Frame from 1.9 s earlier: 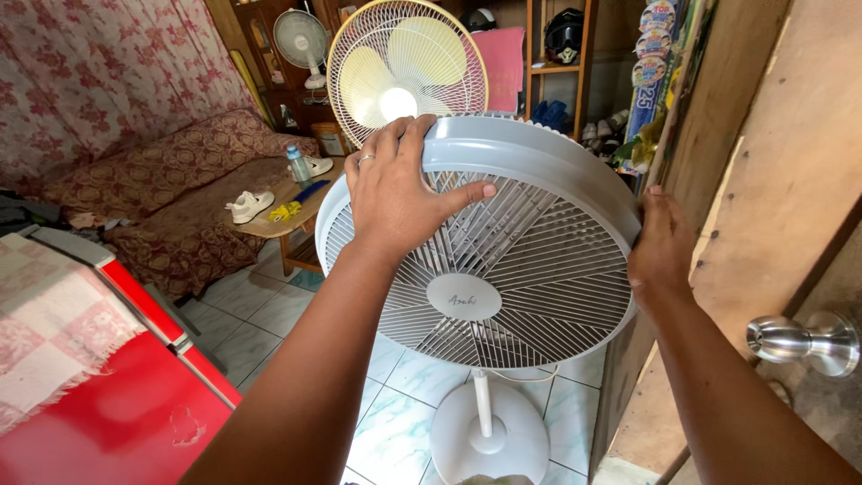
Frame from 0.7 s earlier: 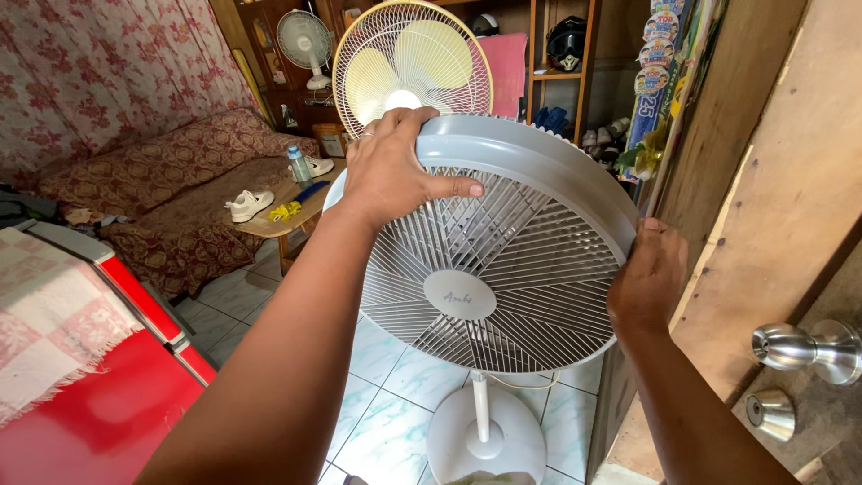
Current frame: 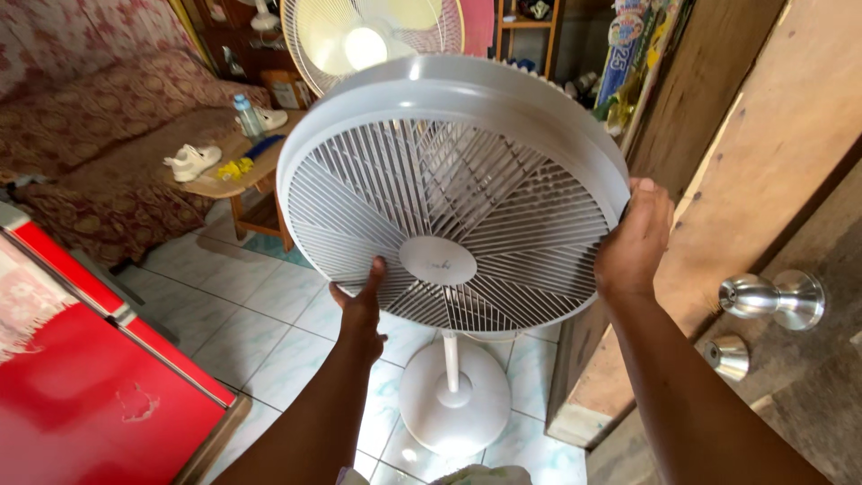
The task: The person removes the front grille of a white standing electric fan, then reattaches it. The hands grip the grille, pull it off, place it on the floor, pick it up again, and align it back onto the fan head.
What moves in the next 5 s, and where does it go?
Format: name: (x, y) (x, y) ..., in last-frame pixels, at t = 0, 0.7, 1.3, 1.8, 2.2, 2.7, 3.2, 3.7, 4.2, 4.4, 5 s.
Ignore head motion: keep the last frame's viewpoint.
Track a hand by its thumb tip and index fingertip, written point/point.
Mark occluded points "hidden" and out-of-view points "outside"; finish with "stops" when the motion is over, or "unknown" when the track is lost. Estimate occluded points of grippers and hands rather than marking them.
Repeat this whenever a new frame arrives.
white standing fan with grey front grille: (450, 216) (445, 220) (454, 231) (461, 231) (474, 233) (475, 240) (477, 238) (482, 240) (477, 247) (473, 249) (468, 243)
left hand: (381, 264)/(327, 285) (374, 272)/(343, 299) (374, 298)/(347, 316) (362, 304)/(368, 295) (355, 297)/(385, 292) (343, 294)/(374, 278) (356, 292)/(370, 278) (362, 294)/(374, 281) (390, 313)/(405, 303) (403, 317)/(417, 305) (383, 322)/(403, 314)
right hand: (644, 189)/(626, 188) (607, 300)/(570, 290) (600, 301)/(561, 291) (591, 300)/(556, 279) (581, 309)/(546, 277) (569, 304)/(542, 275) (566, 303)/(543, 280) (552, 301)/(533, 285) stops

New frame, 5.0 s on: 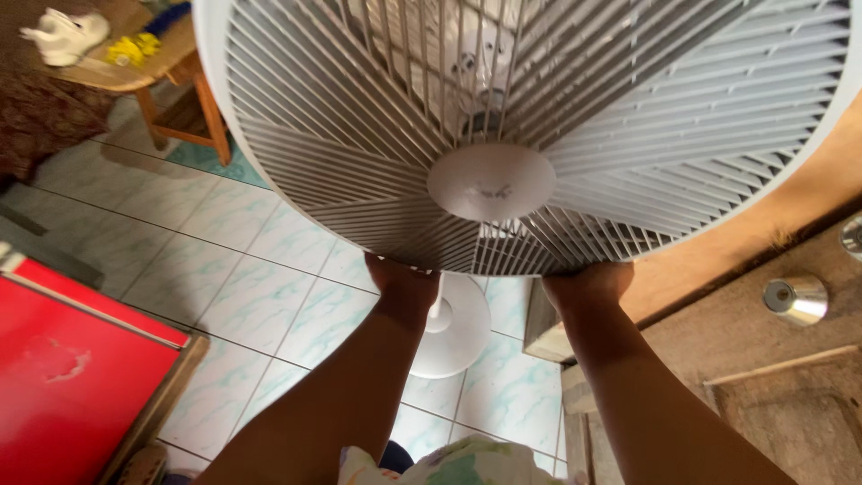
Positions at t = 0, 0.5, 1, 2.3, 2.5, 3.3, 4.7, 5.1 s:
white standing fan with grey front grille: (505, 124) (525, 115) (516, 116) (514, 122) (512, 122) (507, 119) (523, 129) (534, 129)
left hand: (371, 236)/(396, 226) (278, 186)/(323, 193) (268, 145)/(306, 132) (230, 124)/(272, 119) (226, 122)/(270, 117) (228, 124)/(274, 121) (236, 54)/(273, 55) (250, 15)/(279, 25)
right hand: (619, 224)/(591, 200) (686, 228)/(646, 199) (831, 142)/(761, 118) (850, 98)/(799, 102) outside/(812, 78) outside/(824, 27) outside/(852, 46) outside

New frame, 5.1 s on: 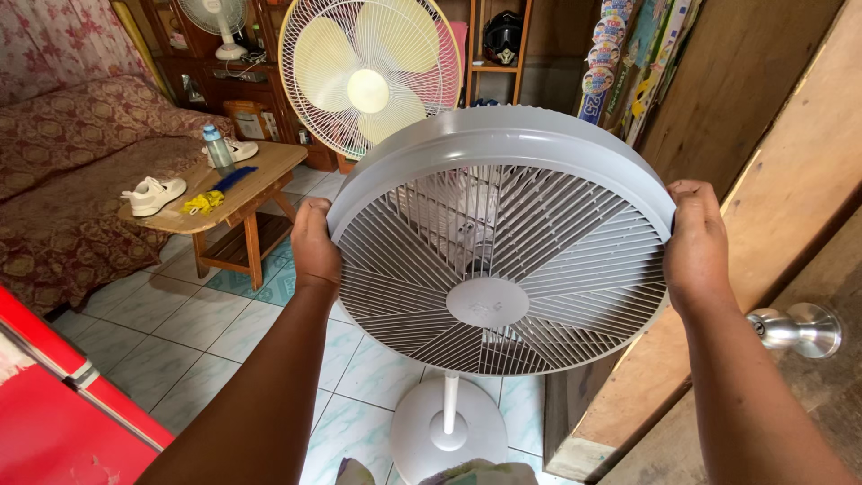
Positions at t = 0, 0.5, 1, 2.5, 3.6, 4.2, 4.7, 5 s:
white standing fan with grey front grille: (494, 260) (492, 263) (492, 262) (478, 262) (491, 268) (491, 255) (491, 242) (491, 234)
left hand: (317, 207)/(332, 209) (319, 204)/(336, 209) (333, 178)/(340, 191) (334, 183)/(344, 189) (364, 249)/(341, 227) (362, 258)/(338, 233) (344, 230)/(359, 231) (351, 199)/(371, 201)
right hand: (685, 191)/(663, 193) (684, 187)/(656, 200) (685, 189)/(661, 197) (611, 208)/(666, 193) (643, 228)/(686, 227) (564, 276)/(645, 287) (457, 235)/(540, 250) (447, 232)/(525, 242)

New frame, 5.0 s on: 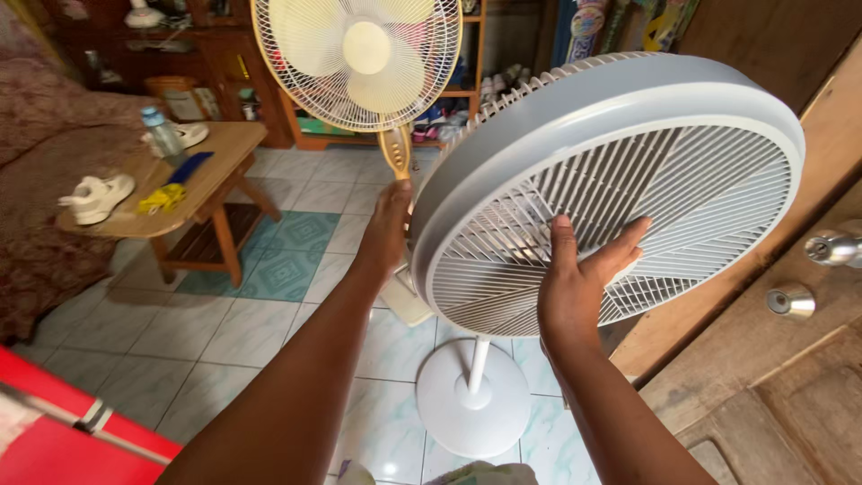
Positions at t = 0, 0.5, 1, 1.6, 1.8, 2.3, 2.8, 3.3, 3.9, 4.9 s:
white standing fan with grey front grille: (593, 216) (568, 203) (558, 191) (521, 166) (506, 161) (515, 161) (518, 160) (516, 159) (508, 155) (506, 160)
left hand: (399, 185)/(413, 184) (457, 168)/(482, 178) (502, 118)/(546, 148) (499, 115)/(558, 141) (482, 113)/(545, 139) (488, 126)/(547, 139) (490, 134)/(547, 143) (492, 121)/(562, 121) (487, 114)/(555, 117) (492, 119)/(561, 125)
right hand: (562, 220)/(644, 223) (558, 213)/(619, 224) (574, 222)/(613, 230) (524, 133)/(582, 174) (503, 125)/(572, 178) (514, 144)/(576, 176) (511, 148)/(570, 185) (510, 151)/(566, 185) (515, 134)/(557, 165) (503, 129)/(553, 167)

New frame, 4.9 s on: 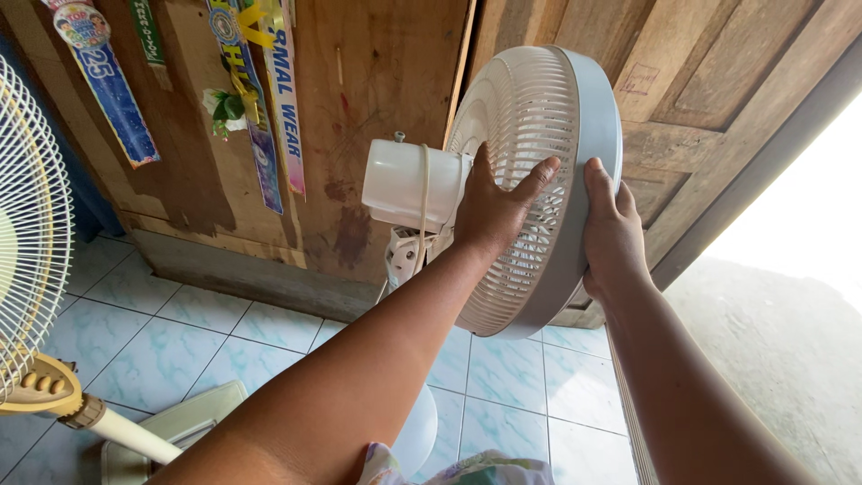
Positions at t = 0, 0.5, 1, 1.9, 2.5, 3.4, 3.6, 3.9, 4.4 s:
left hand: (557, 167)/(482, 144) (515, 207)/(474, 187) (470, 242)/(454, 234) (473, 252)/(449, 235) (472, 257)/(445, 245) (508, 240)/(466, 194) (539, 221)/(477, 176) (540, 224)/(482, 183) (540, 225)/(474, 183)
right hand: (600, 162)/(581, 167) (624, 224)/(571, 210) (596, 256)/(541, 239) (562, 270)/(534, 261) (558, 276)/(539, 270) (570, 264)/(555, 257) (592, 213)/(575, 212) (593, 208)/(580, 203) (594, 204)/(582, 202)

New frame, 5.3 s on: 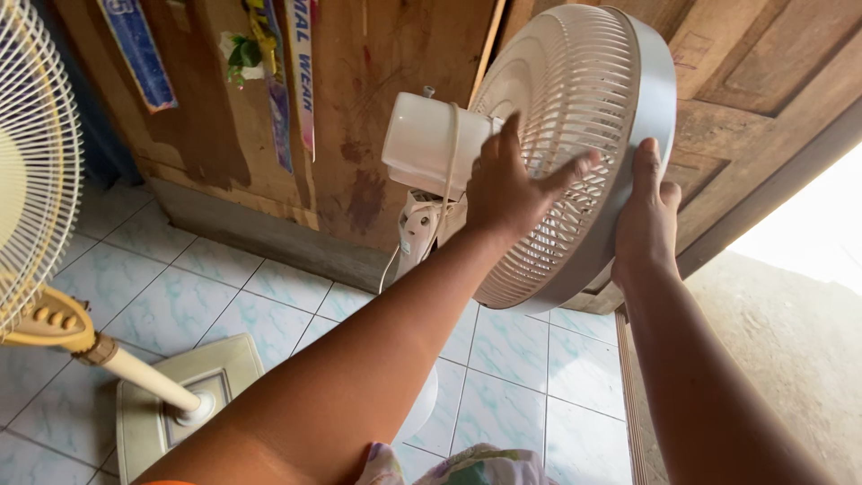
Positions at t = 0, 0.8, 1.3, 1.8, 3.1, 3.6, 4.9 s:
white standing fan with grey front grille: (563, 159) (523, 161) (525, 161) (524, 161) (517, 172) (523, 179) (509, 188)
left hand: (595, 169)/(512, 113) (585, 136)/(519, 92) (585, 139)/(518, 90) (588, 144)/(518, 88) (543, 82)/(527, 58) (517, 64)/(509, 62) (504, 81)/(516, 76)
right hand: (655, 147)/(638, 176) (633, 157)/(607, 167) (640, 157)/(615, 171) (641, 144)/(613, 163) (614, 99)/(634, 114) (608, 84)/(642, 86) (527, 81)/(593, 62)

